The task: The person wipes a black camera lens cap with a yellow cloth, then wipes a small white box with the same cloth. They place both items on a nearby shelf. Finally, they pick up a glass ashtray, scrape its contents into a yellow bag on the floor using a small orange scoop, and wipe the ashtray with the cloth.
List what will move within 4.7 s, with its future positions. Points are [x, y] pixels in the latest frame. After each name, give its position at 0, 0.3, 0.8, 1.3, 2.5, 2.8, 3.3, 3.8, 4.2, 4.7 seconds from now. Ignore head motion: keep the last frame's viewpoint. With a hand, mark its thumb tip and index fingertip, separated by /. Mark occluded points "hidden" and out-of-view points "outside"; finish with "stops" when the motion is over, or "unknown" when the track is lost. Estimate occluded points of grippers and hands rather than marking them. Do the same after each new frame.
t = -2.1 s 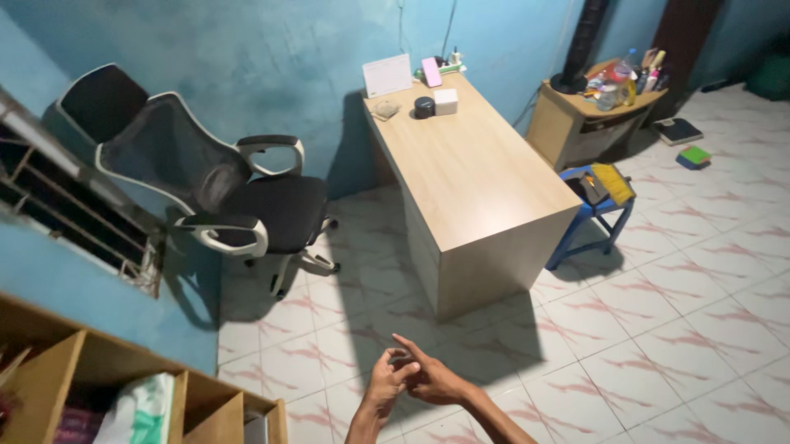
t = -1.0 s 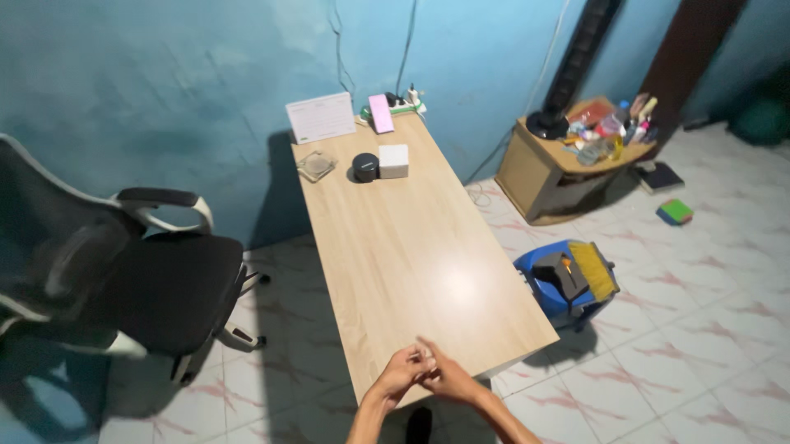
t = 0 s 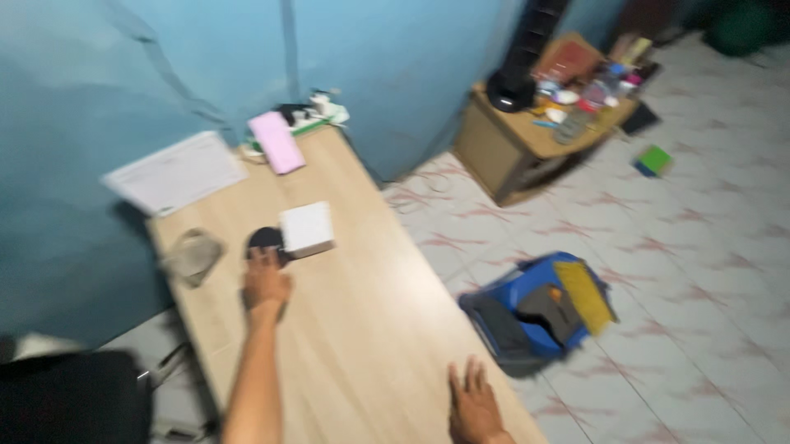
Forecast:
round black Casio case: [267, 244] [276, 269] [343, 385] hidden outside stops
yellow and grey cloth: [551, 312] [551, 312] [551, 312] [517, 337] [487, 425] outside outside outside outside outside
left hand: [287, 275]/[267, 246] [306, 300]/[283, 269] [391, 397]/[378, 376] [537, 359]/[532, 346] [472, 397]/[471, 376] outside outside outside outside outside
right hand: [456, 409]/[455, 364] [453, 400]/[451, 357] [552, 343]/[554, 339] [538, 343]/[539, 332] [523, 405]/[488, 351] outside outside outside outside outside

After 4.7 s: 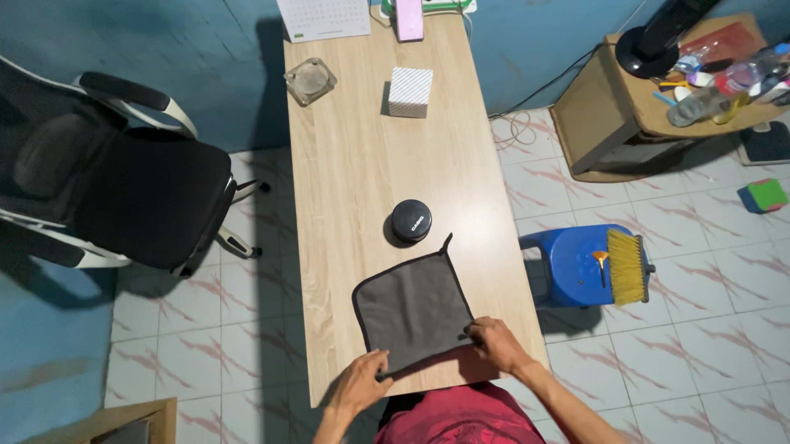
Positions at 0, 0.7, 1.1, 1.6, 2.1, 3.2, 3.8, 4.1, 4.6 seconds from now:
round black Casio case: [411, 221] [411, 221] [411, 221] [411, 221] [424, 232] [404, 272] [383, 334] [385, 312] [383, 326]
yellow and grey cloth: [412, 311] [405, 301] [420, 306] [444, 295] [488, 286] [394, 316] [404, 300] [424, 296] [413, 283]
left hand: [388, 379]/[379, 369] [378, 310]/[348, 296] [399, 306]/[388, 297] [410, 292]/[404, 270] [434, 256]/[405, 218] [417, 315]/[380, 272] [418, 341]/[379, 291] [414, 331]/[363, 280] [407, 346]/[372, 294]
right hand: [478, 343]/[470, 334] [438, 284]/[458, 265] [431, 297]/[432, 293] [460, 287]/[451, 289] [500, 286]/[496, 280] [401, 361]/[375, 320] [397, 348]/[388, 299] [431, 302]/[423, 285] [427, 288]/[409, 308]

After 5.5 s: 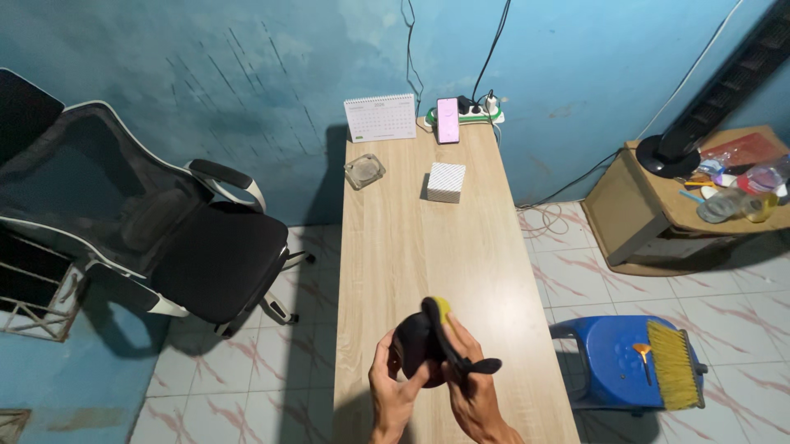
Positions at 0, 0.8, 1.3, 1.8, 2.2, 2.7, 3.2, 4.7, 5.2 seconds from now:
round black Casio case: [417, 347] [415, 354] [431, 338] [433, 355] [417, 352] [438, 353] [446, 354] [412, 347] [398, 348]
yellow and grey cloth: [446, 335] [442, 328] [452, 345] [446, 334] [430, 324] [457, 330] [449, 347] [441, 344] [424, 345]
left hand: [434, 360]/[406, 326] [442, 374]/[408, 331] [442, 362]/[405, 319] [438, 374]/[423, 341] [432, 371]/[422, 340] [448, 372]/[421, 332] [462, 381]/[420, 336] [419, 345]/[399, 325] [385, 342]/[394, 324]
right hand: [444, 361]/[446, 327] [437, 345]/[428, 296] [483, 325]/[457, 304] [462, 325]/[453, 315] [450, 342]/[441, 308] [468, 333]/[452, 305] [473, 322]/[441, 328] [454, 330]/[429, 331] [415, 382]/[439, 326]

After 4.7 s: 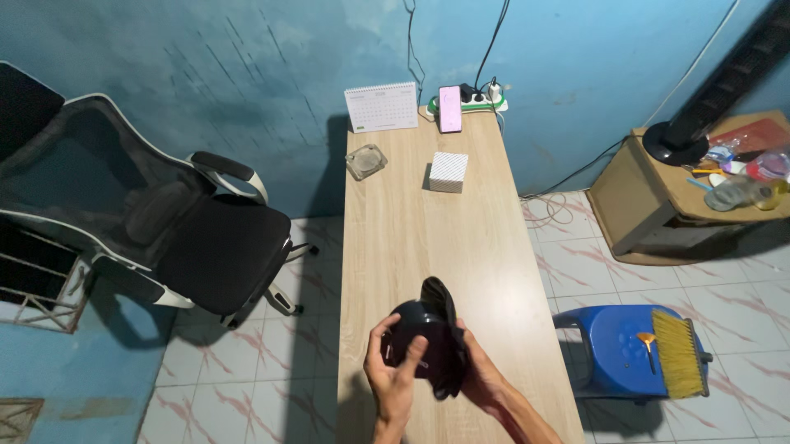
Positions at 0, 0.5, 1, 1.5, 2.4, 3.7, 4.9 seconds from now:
round black Casio case: [416, 338] [402, 339] [398, 340] [415, 345] [407, 335] [431, 339] [415, 344]
yellow and grey cloth: [446, 335] [428, 336] [427, 343] [435, 323] [437, 334] [462, 324] [432, 366]
left hand: [423, 336]/[403, 316] [389, 333]/[399, 315] [393, 336]/[406, 312] [405, 343]/[411, 313] [408, 337]/[402, 303] [441, 351]/[410, 300] [404, 322]/[427, 330]
right hand: [459, 322]/[433, 323] [419, 373]/[443, 318] [421, 364]/[437, 315] [443, 330]/[440, 302] [442, 359]/[440, 320] [471, 341]/[454, 318] [437, 403]/[423, 357]

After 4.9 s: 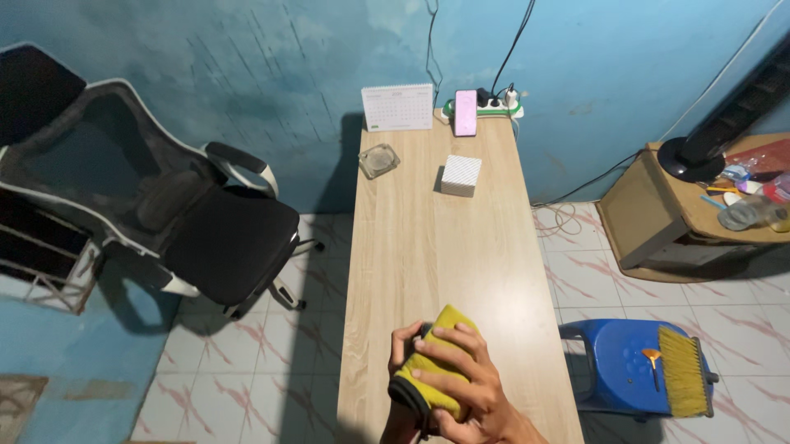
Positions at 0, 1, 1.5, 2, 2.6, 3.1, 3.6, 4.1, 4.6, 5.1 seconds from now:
round black Casio case: [417, 345] [426, 346] [427, 340] [422, 351] [422, 353] [451, 343] [443, 353] [428, 350] [451, 351] [420, 342]
yellow and grey cloth: [436, 368] [452, 334] [465, 342] [454, 340] [443, 333] [473, 328] [465, 328] [453, 341] [474, 338] [450, 345]
left hand: [408, 323]/[429, 332] [454, 381]/[419, 314] [452, 361]/[407, 318] [447, 366]/[416, 330] [452, 361]/[432, 324] [457, 364]/[424, 317] [451, 363]/[433, 326] [439, 356]/[434, 322] [456, 365]/[430, 323] [391, 333]/[421, 315]
right hand: [440, 405]/[427, 358] [453, 348]/[467, 308] [472, 338]/[459, 329] [452, 337]/[450, 307] [436, 346]/[448, 294] [487, 313]/[463, 303] [476, 316]/[459, 304] [433, 362]/[453, 307] [479, 329]/[459, 318] [438, 373]/[445, 323]

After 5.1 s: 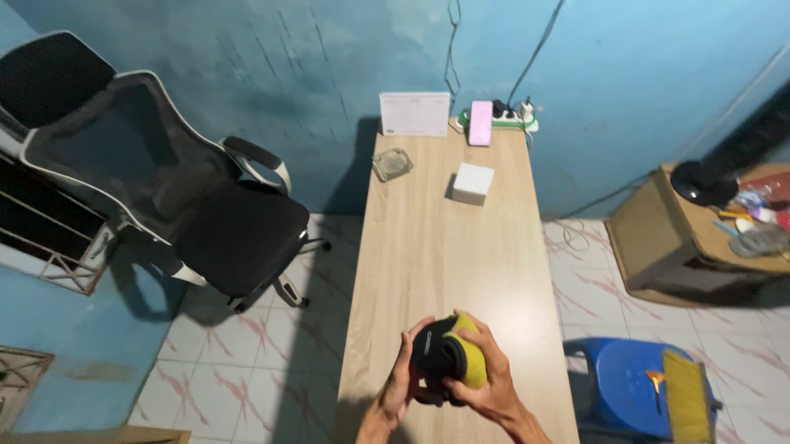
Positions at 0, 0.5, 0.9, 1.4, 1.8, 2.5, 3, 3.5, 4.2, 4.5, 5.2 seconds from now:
round black Casio case: [430, 349] [419, 355] [444, 367] [442, 368] [416, 353] [410, 339] [407, 343] [400, 352] [414, 355] [428, 347] [377, 327]
yellow and grey cloth: [459, 354] [451, 344] [447, 331] [447, 326] [438, 341] [437, 333] [435, 327] [429, 338] [442, 326] [454, 326] [413, 317]
left hand: [402, 337]/[433, 322] [413, 350]/[408, 321] [436, 361]/[428, 324] [449, 369]/[434, 331] [425, 355]/[405, 327] [408, 350]/[393, 329] [420, 357]/[394, 328] [399, 354]/[393, 327] [441, 369]/[417, 345] [439, 373]/[409, 330] [407, 346]/[395, 317]
right hand: [446, 382]/[456, 332] [451, 337]/[439, 340] [462, 316]/[442, 318] [451, 316]/[446, 327] [438, 342]/[437, 308] [427, 353]/[429, 311] [424, 355]/[421, 317] [415, 369]/[401, 336] [428, 347]/[418, 314] [459, 305]/[443, 315] [395, 310]/[395, 288]

